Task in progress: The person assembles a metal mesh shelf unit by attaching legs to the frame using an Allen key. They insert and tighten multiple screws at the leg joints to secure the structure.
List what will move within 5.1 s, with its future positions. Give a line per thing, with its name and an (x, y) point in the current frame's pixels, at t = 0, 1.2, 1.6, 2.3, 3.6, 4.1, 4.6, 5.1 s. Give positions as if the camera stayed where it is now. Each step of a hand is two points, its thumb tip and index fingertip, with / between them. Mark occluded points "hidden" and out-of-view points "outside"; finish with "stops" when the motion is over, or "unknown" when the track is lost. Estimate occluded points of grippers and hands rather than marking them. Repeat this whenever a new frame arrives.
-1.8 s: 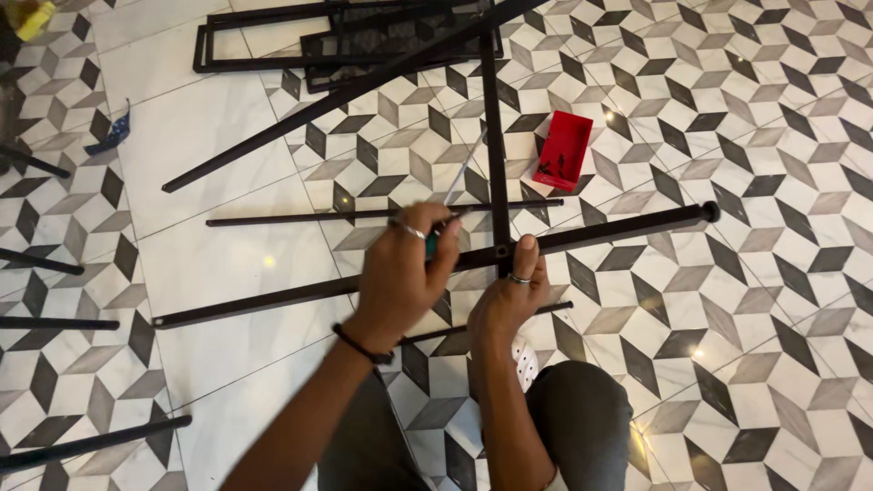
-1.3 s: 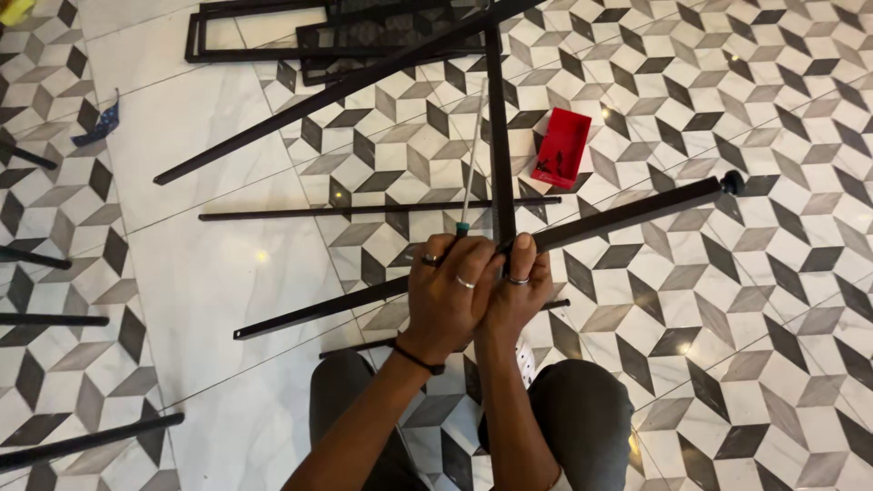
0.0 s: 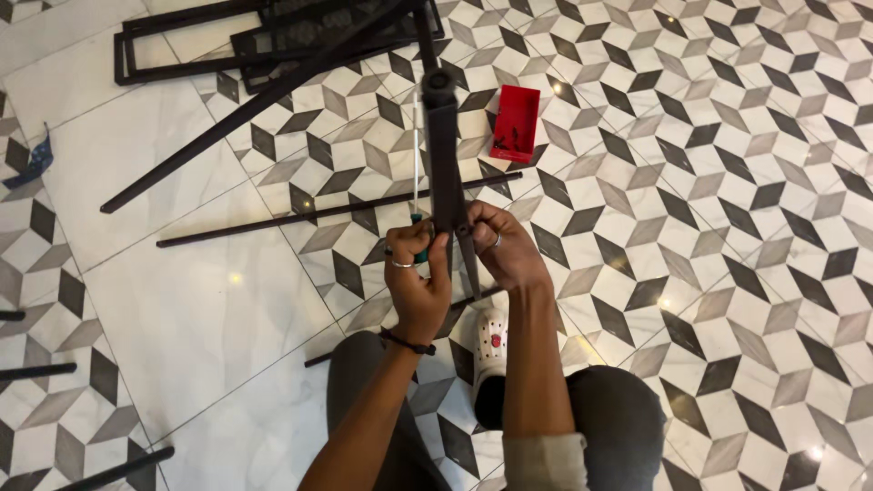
black metal leg with round foot: (449, 205) (456, 169) (445, 187) (402, 287) (480, 150) (473, 122) (471, 111) (391, 101)
teal-handled screwdriver: (416, 198) (445, 213) (455, 217) (392, 274) (189, 276) (528, 48) (579, 117) (547, 186)
black bolt: hidden hidden hidden hidden (227, 258) (472, 168) (603, 120) (568, 187)
left hand: (442, 237)/(425, 244) (466, 210)/(448, 217) (472, 197)/(455, 210) (399, 256)/(388, 267) (308, 224)/(297, 229) (592, 18)/(580, 23) (612, 123)/(590, 130) (576, 184)/(550, 194)
right hand: (481, 227)/(469, 224) (524, 154)/(512, 164) (533, 175)/(524, 185) (506, 265)/(505, 269) (452, 149)/(439, 166) unknown

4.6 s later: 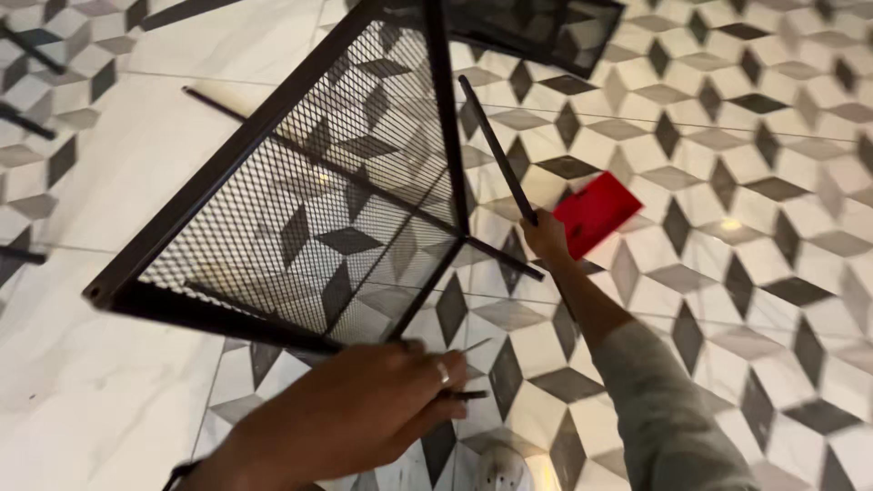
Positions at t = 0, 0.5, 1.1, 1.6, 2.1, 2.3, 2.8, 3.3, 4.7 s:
black metal leg with round foot: (527, 211) (458, 147) stops
teal-handled screwdriver: (443, 360) (385, 386) (360, 341) outside (335, 467) (337, 465) (462, 461) outside (424, 417)
black bolt: (468, 396) (406, 412) (356, 464) outside outside outside (487, 463) (463, 469) (436, 422)
small silver nut: hidden hidden hidden hidden hidden hidden (487, 399) (452, 399) (446, 385)
left hand: (459, 416)/(449, 388) (406, 422)/(389, 397) (373, 356)/(371, 337) outside (377, 482)/(364, 456) (377, 460)/(373, 440) (469, 473)/(465, 450) (460, 475)/(461, 455) (424, 428)/(426, 412)
right hand: (519, 215)/(529, 212) (500, 176)/(500, 149) (473, 304)/(468, 291) (378, 377)/(382, 373) (381, 366)/(386, 362) (396, 355)/(396, 355) (482, 408)/(499, 382) (458, 412)/(468, 386) (469, 380)/(434, 391)

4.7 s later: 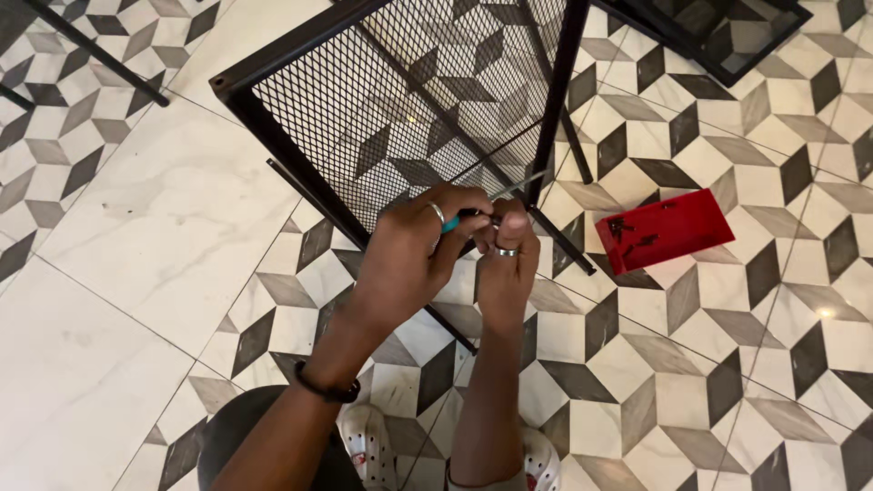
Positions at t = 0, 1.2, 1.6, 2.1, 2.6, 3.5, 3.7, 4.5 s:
black bolt: (487, 215) (495, 209) (496, 218) (492, 222) (498, 229) (490, 219) stops
right hand: (521, 214)/(485, 228) (502, 216)/(491, 202) (502, 226)/(504, 202) (500, 229)/(511, 213) (522, 224)/(500, 237) (523, 213)/(486, 261) (524, 212)/(491, 245) (524, 218)/(496, 230)

